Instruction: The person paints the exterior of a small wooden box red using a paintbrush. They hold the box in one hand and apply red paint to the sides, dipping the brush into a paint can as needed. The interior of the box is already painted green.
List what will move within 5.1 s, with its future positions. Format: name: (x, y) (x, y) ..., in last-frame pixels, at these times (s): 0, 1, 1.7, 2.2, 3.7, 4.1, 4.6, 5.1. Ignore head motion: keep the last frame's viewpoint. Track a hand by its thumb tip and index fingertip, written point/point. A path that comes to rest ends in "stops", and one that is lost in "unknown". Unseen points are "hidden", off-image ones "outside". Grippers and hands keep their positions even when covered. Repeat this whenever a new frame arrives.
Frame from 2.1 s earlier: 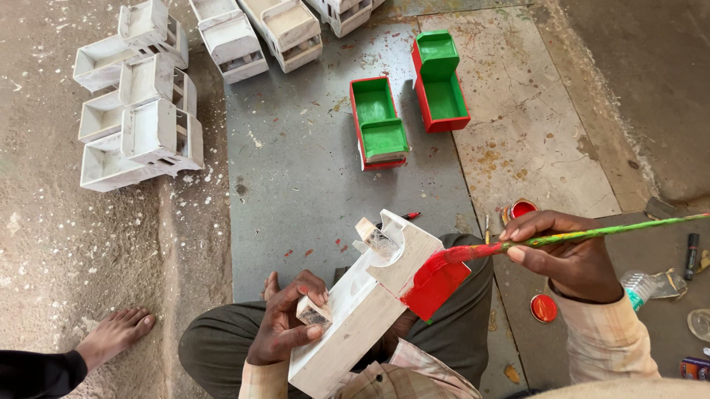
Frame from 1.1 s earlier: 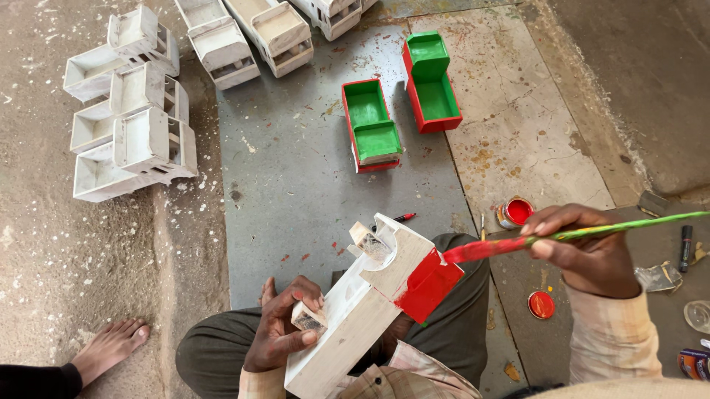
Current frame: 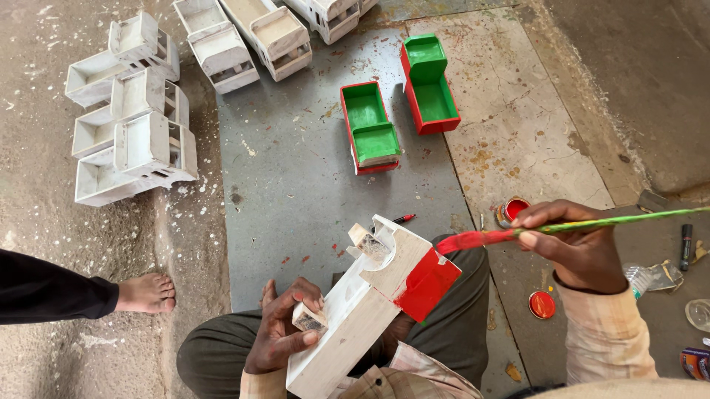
partly red-painted white wooden toy truck box: (366, 305) (370, 296) (367, 299) (356, 275) (353, 271) stops
green-handled paintbrush with red tip: (568, 227) (525, 234) (512, 257) (484, 310) (426, 313) (415, 321) (412, 327) (420, 318)
left hand: (316, 335)/(317, 312) (317, 341)/(314, 316) (316, 339)/(314, 317) (315, 326)/(306, 305) stops
right hand: (531, 240)/(533, 224) (522, 241)/(527, 235) (504, 263)/(510, 254) (475, 306)/(487, 292) (410, 292)/(415, 284) (399, 297)/(403, 288) (395, 305)/(400, 294) (405, 296)/(410, 289)

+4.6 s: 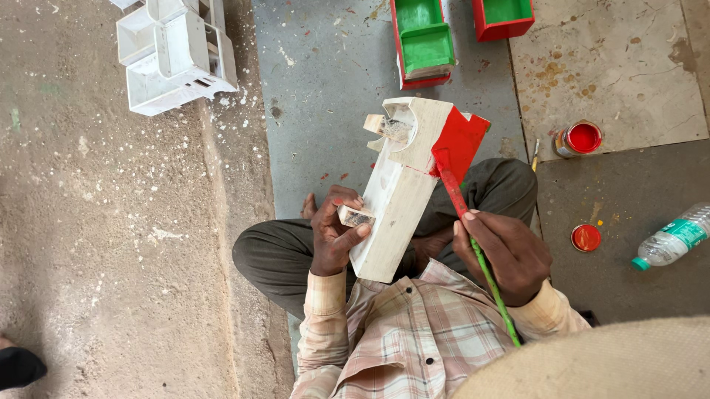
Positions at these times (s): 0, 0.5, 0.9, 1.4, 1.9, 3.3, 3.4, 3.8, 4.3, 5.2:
partly red-painted white wooden toy truck box: (413, 181) (413, 180) (412, 179) (410, 177) (410, 177) (404, 168) stops
green-handled paintbrush with red tip: (477, 249) (488, 242) (476, 247) (472, 253) (465, 257) (468, 254) (461, 259) (464, 256) (466, 261) (470, 258)
right hand: (460, 224)/(469, 214) (473, 216)/(482, 211) (460, 222)/(468, 212) (458, 227)/(465, 219) (452, 236)/(459, 228) (453, 238)/(462, 230) (443, 250)/(454, 242) (444, 246)/(456, 235) (453, 245)/(462, 235) (456, 248)/(466, 239)

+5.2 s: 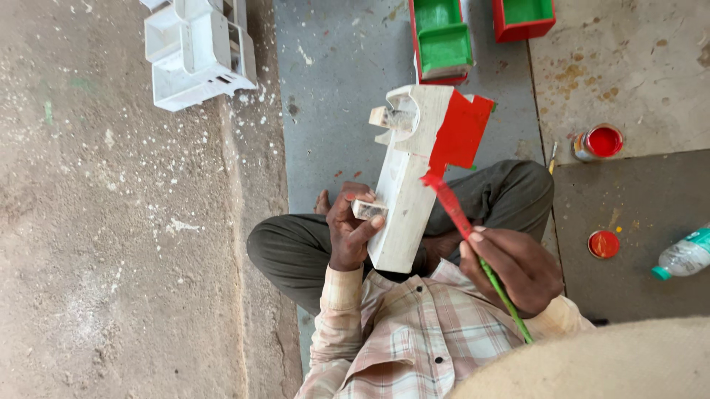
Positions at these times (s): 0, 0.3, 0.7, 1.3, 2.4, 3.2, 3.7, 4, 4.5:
partly red-painted white wooden toy truck box: (419, 170) (419, 171) (425, 183) (426, 184) (420, 184) (411, 187) (409, 188) (409, 188) (405, 180)
green-handled paintbrush with red tip: (480, 257) (493, 245) (491, 244) (491, 244) (553, 246) (647, 178) (630, 175) (638, 182) (668, 206)
left hand: (380, 220)/(371, 201) (374, 222)/(366, 202) (372, 231)/(367, 210) (373, 234)/(368, 211) (371, 232)/(365, 212) (367, 229)/(362, 209) (366, 232)/(360, 210) (365, 232)/(359, 210) (356, 230)/(353, 208)
right hand: (467, 247)/(477, 238) (472, 235)/(484, 223) (474, 242)/(485, 229) (471, 238)/(479, 227) (542, 248)/(562, 237) (627, 152)/(640, 149) (613, 156)/(622, 151) (620, 161)/(629, 156) (654, 176)/(666, 173)

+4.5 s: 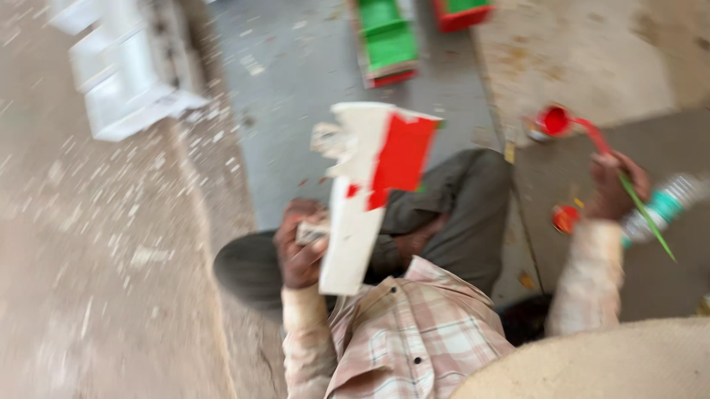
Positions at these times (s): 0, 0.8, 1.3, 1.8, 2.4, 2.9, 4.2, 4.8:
partly red-painted white wooden toy truck box: (366, 188) (374, 192) (376, 192) (376, 191) (377, 190) (379, 191) (382, 181) (378, 175)
green-handled paintbrush with red tip: (623, 181) (455, 246) (453, 240) (451, 238) (453, 238) (454, 244) (445, 254) (428, 254)
left hand: (322, 245)/(317, 223) (330, 253)/(320, 231) (331, 256)/(321, 232) (332, 255)/(322, 231) (333, 254)/(323, 231) (334, 254)/(324, 231) (347, 243)/(333, 224) (344, 241)/(330, 220)
right hand: (608, 154)/(619, 149) (444, 245)/(455, 233) (435, 239)/(448, 227) (434, 238)/(445, 228) (442, 237)/(450, 228) (440, 243)/(450, 234) (437, 250)/(449, 247) (416, 254)/(424, 247)

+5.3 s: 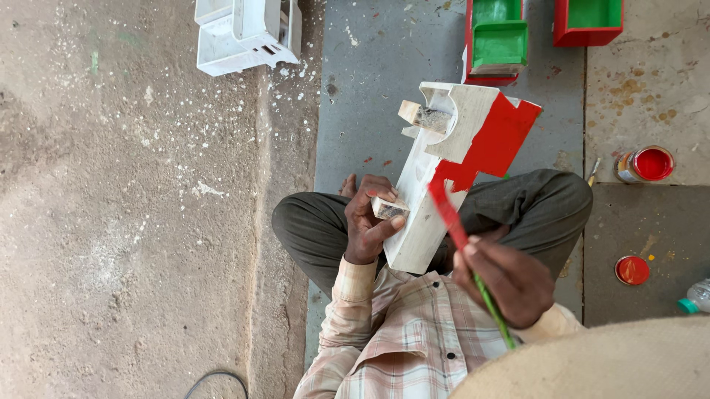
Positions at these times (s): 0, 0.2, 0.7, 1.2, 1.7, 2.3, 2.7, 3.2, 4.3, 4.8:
partly red-painted white wooden toy truck box: (451, 168) (447, 164) (449, 164) (444, 159) (443, 152) (442, 153) (445, 153) (441, 150) (441, 145) (443, 143)
green-handled paintbrush with red tip: (473, 264) (488, 263) (523, 261) (477, 263) (488, 253) (494, 254) (484, 241) (476, 255) (489, 254) (515, 278)
left hand: (402, 223)/(393, 201) (400, 221)/(390, 199) (402, 220)/(391, 199) (398, 214)/(386, 194) (398, 210)/(386, 191) (396, 210)/(385, 191) (400, 210)/(388, 192) (397, 209)/(386, 189) (396, 204)/(385, 183) (396, 202)/(386, 181)
right hand: (457, 261)/(470, 250) (468, 258)/(484, 248) (492, 253)/(497, 241) (464, 256)/(476, 245) (460, 250)/(473, 240) (477, 243)/(489, 230) (467, 220)/(478, 214) (456, 239)/(467, 229) (472, 248)/(481, 233) (476, 269)/(480, 257)

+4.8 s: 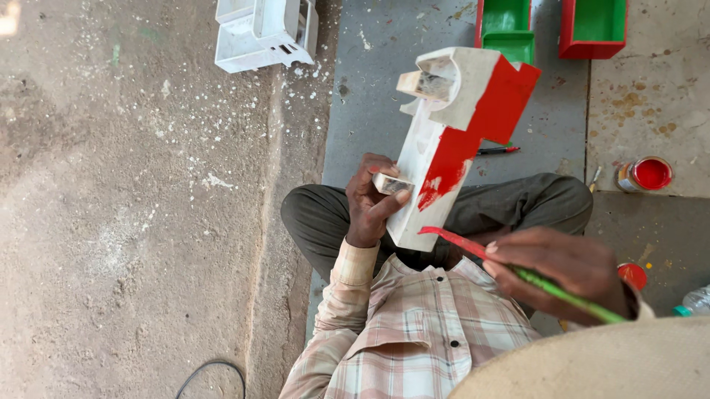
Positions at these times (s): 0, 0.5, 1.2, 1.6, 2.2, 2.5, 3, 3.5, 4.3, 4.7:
partly red-painted white wooden toy truck box: (454, 141) (458, 136) (437, 118) (450, 113) (475, 110) (484, 107) (478, 94) (468, 111) (414, 117) (400, 116)
green-handled paintbrush with red tip: (519, 272) (502, 255) (495, 251) (473, 233) (506, 225) (503, 221) (496, 216) (512, 216) (660, 250) (693, 242)
left hand: (404, 196)/(396, 176) (408, 193)/(398, 172) (395, 169)/(389, 155) (404, 165)/(407, 154) (441, 168)/(437, 148) (434, 156)/(447, 142) (448, 156)/(447, 137) (448, 171)/(445, 149) (410, 184)/(405, 164) (395, 189)/(386, 169)
right hand: (481, 262)/(486, 249) (486, 253)/(496, 238) (467, 257)/(478, 239) (421, 215)/(457, 228) (447, 205)/(486, 223) (451, 198)/(486, 216) (447, 195)/(480, 210) (453, 193)/(500, 203) (648, 260)/(690, 237) (697, 210)/(709, 201)

